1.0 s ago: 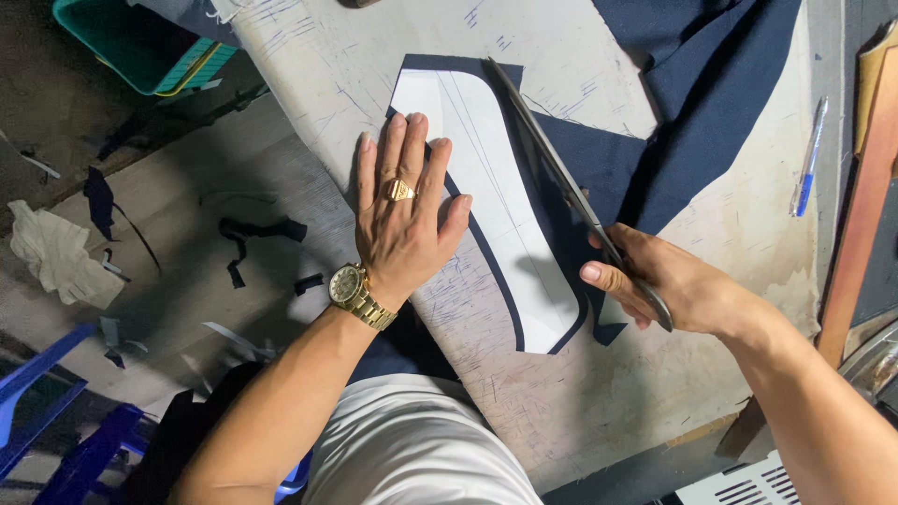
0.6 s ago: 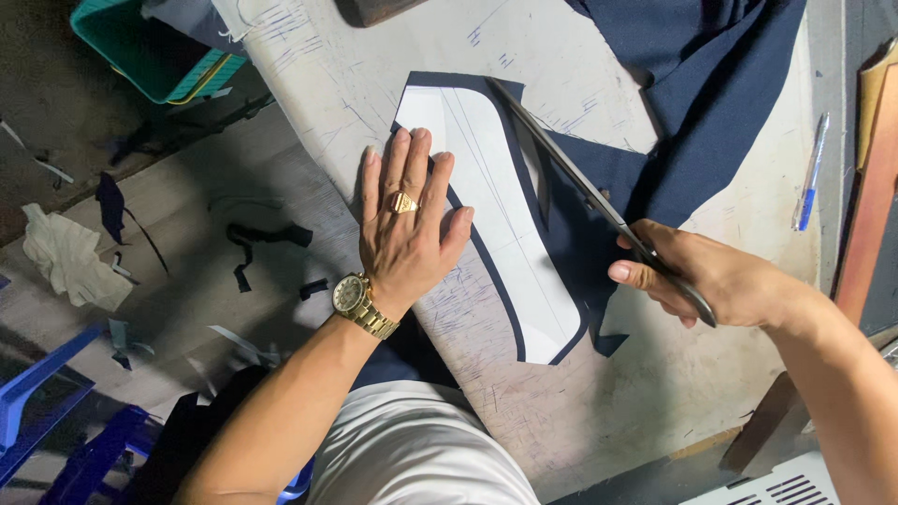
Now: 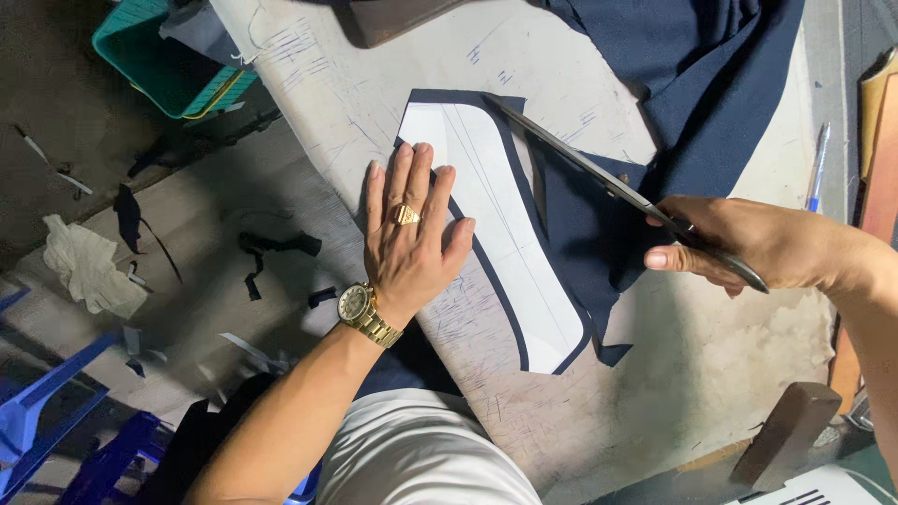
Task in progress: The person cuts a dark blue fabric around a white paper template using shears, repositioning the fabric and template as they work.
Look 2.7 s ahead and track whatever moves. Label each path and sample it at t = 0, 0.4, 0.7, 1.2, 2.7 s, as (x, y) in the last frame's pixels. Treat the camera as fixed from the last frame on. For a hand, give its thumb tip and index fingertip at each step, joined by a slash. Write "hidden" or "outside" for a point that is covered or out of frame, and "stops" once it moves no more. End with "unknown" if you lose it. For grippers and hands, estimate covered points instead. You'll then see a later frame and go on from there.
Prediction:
large metal tailor's shears: (631, 196) (635, 178) (639, 166) (640, 145) (464, 326)
white paper template on dark blue fabric piece: (502, 236) (502, 236) (502, 236) (502, 236) (527, 314)
left hand: (471, 212)/(452, 167) (471, 214)/(452, 167) (470, 215)/(453, 169) (472, 216)/(462, 171) (438, 189)/(424, 187)
right hand: (652, 261)/(649, 251) (657, 243)/(670, 236) (672, 238)/(683, 217) (676, 219)/(715, 194) (420, 388)/(412, 394)

